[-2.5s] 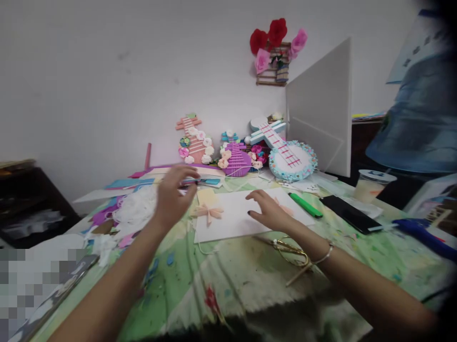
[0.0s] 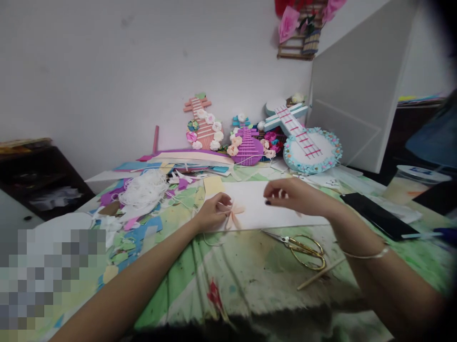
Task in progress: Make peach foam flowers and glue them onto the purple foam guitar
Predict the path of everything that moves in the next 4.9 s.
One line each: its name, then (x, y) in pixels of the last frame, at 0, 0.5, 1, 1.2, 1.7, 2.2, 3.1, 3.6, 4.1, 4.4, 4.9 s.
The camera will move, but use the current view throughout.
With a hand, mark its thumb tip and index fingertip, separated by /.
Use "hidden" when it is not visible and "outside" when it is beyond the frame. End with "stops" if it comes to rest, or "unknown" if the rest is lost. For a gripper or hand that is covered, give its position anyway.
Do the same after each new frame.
peach foam flower: (232, 213) (232, 213) (232, 214) (233, 214) (226, 214) (235, 229) (242, 228) (235, 232) (236, 228) stops
thin wooden stick: (321, 273) (321, 273) (316, 274) (314, 274) (286, 193) (251, 191) (249, 196) (247, 202) stops
left hand: (229, 213)/(230, 202) (219, 203)/(218, 202) (226, 202)/(219, 208) (226, 202)/(218, 204) (223, 203)/(219, 205) (234, 211)/(232, 205) (236, 212)/(231, 205) (234, 211)/(229, 208) (239, 218)/(232, 209) (237, 217)/(230, 210) (235, 214)/(230, 211)
right hand: (271, 203)/(268, 202) (321, 269)/(322, 280) unknown

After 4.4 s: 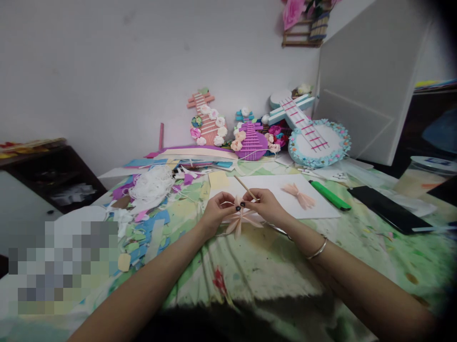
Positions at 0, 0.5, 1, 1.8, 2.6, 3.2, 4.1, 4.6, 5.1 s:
thin wooden stick: (248, 192) (248, 192) (245, 192) (249, 192) (247, 190) (247, 191) (242, 195) (240, 197) (239, 197)

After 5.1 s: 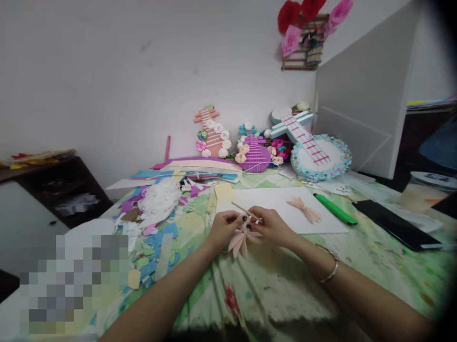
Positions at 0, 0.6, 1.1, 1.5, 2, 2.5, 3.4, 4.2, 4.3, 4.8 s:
thin wooden stick: (247, 212) (247, 215) (246, 216) (250, 217) (261, 202) (257, 190) (252, 211) (251, 219) stops
right hand: (250, 225)/(248, 223) (249, 227)/(249, 226) (253, 218)/(247, 221) (257, 219)/(245, 217) (262, 203)/(258, 203) (265, 201)/(268, 202) (257, 212)/(251, 215) (256, 220)/(242, 216) (256, 220)/(241, 216) (253, 218)/(246, 213)

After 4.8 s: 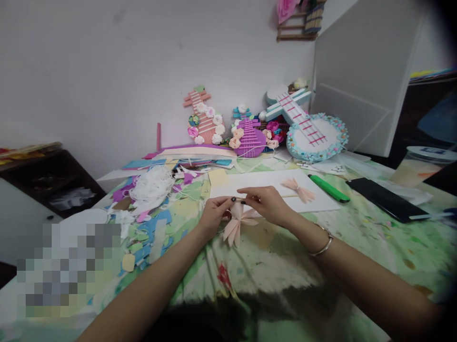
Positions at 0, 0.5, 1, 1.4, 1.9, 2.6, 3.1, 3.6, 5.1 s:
right hand: (246, 200)/(238, 195) (246, 200)/(244, 203) (245, 200)/(244, 203) (244, 200)/(246, 203) (244, 199)/(248, 202) (244, 199)/(249, 203) stops

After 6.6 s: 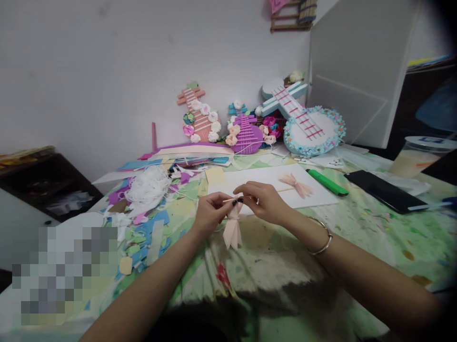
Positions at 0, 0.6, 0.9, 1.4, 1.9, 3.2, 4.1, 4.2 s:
peach foam flower: (234, 222) (233, 219) (233, 219) (235, 217) (235, 219) (235, 210) (235, 223) (235, 223)

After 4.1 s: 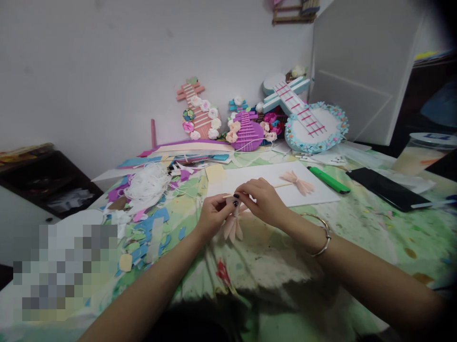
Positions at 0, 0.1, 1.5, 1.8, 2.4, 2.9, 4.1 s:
thin wooden stick: (236, 196) (236, 196) (242, 197) (241, 197) (245, 192) (244, 196) (246, 196)
left hand: (238, 203)/(236, 209) (239, 204)/(236, 209) (235, 196)/(234, 199) (233, 196)/(232, 201) (240, 198)/(239, 200) stops
right hand: (239, 195)/(238, 197) (239, 194)/(238, 197) (238, 207)/(240, 204) (239, 204)/(243, 207) (246, 194)/(239, 199) (246, 195)/(235, 193) (246, 197)/(240, 188)

